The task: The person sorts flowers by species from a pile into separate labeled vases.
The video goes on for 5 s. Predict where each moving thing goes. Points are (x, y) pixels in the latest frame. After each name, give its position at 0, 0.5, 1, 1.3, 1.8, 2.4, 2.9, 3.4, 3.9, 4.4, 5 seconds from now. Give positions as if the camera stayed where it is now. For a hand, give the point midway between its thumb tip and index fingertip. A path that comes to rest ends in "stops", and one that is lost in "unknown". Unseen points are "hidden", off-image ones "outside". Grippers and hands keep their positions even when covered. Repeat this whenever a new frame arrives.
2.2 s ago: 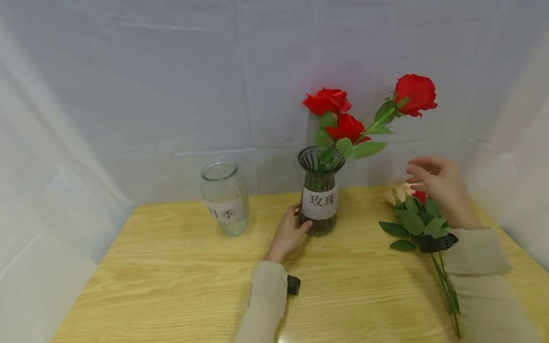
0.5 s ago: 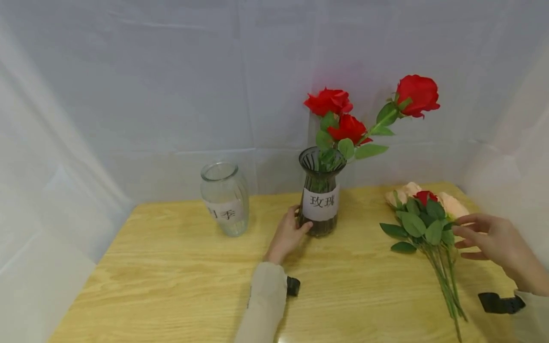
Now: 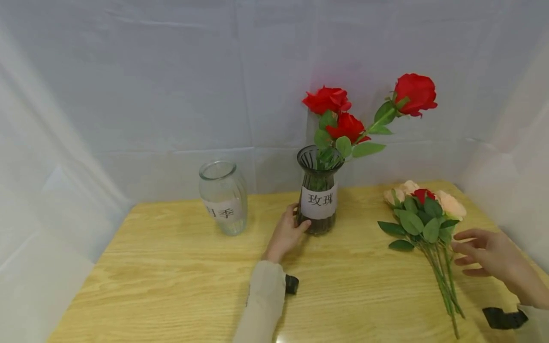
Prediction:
red rose: (430, 231) (430, 231) (429, 232) (429, 231) (442, 219) (449, 204) (457, 190) (458, 186) (461, 185) (462, 178) (460, 161)
right hand: (440, 236) (431, 253) (429, 261) (431, 259) (439, 242) (433, 219) (435, 206) (432, 201) (427, 196) (426, 189) (413, 169)

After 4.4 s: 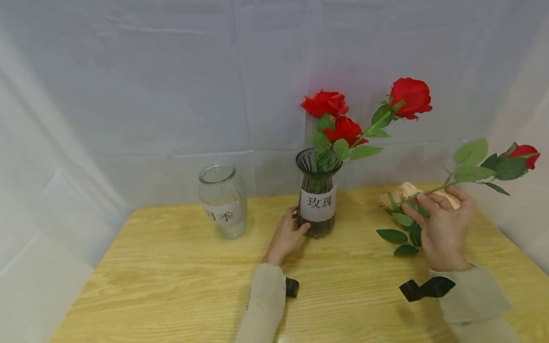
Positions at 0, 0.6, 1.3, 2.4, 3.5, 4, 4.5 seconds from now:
red rose: (459, 179) (456, 163) (448, 152) (416, 147) (375, 142) (356, 144) (350, 146)
right hand: (423, 190) (411, 171) (394, 160) (357, 159) (341, 157) (333, 169) (343, 186)

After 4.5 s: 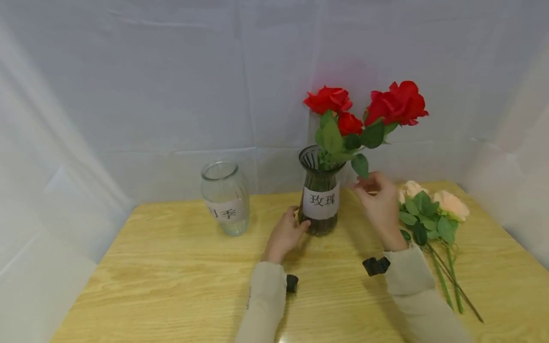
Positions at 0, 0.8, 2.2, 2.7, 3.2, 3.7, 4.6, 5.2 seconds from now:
peach rose: (419, 235) (419, 235) (419, 235) (419, 235) (419, 235) (422, 233) (424, 226) (430, 213)
left hand: (295, 211) (230, 224) (220, 217) stops
right hand: (346, 183) (401, 208) (423, 226) (430, 234) (427, 241) (423, 250) (425, 244) (425, 232)

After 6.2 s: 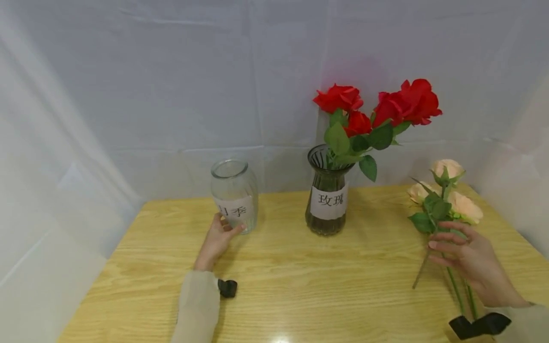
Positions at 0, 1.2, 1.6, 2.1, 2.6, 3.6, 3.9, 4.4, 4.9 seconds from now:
peach rose: (436, 216) (417, 212) (410, 207) (394, 210) (387, 209) (379, 194) (378, 194) (361, 191) (343, 179)
right hand: (422, 231) (392, 223) (381, 223) (360, 220) (345, 221) (336, 193) (333, 188) (317, 184) (305, 170)

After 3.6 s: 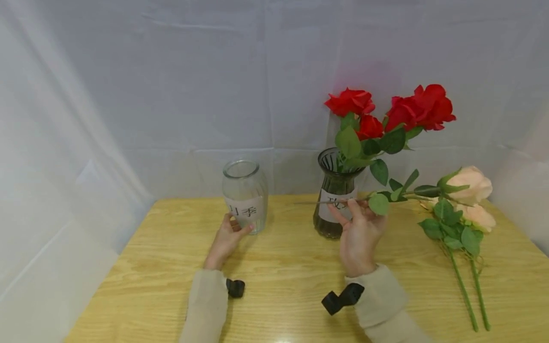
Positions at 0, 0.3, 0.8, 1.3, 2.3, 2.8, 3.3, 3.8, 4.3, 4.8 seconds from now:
peach rose: (390, 198) (389, 199) (371, 195) (353, 182) (318, 149) (294, 142) (271, 148) (250, 159) stops
right hand: (346, 196) (343, 191) (327, 186) (316, 172) (278, 156) (265, 153) (253, 163) (248, 164) (262, 176) (272, 192)

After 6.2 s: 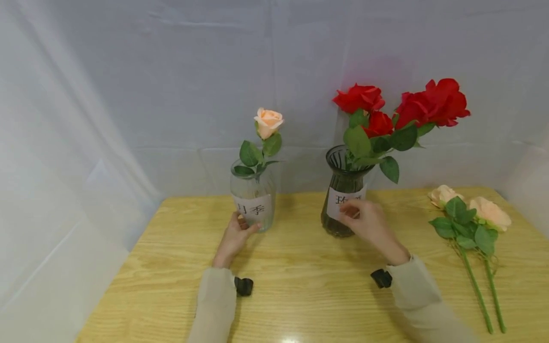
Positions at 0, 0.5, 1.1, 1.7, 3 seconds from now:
right hand: (330, 213) (347, 219) (381, 223) (407, 232) (451, 253)

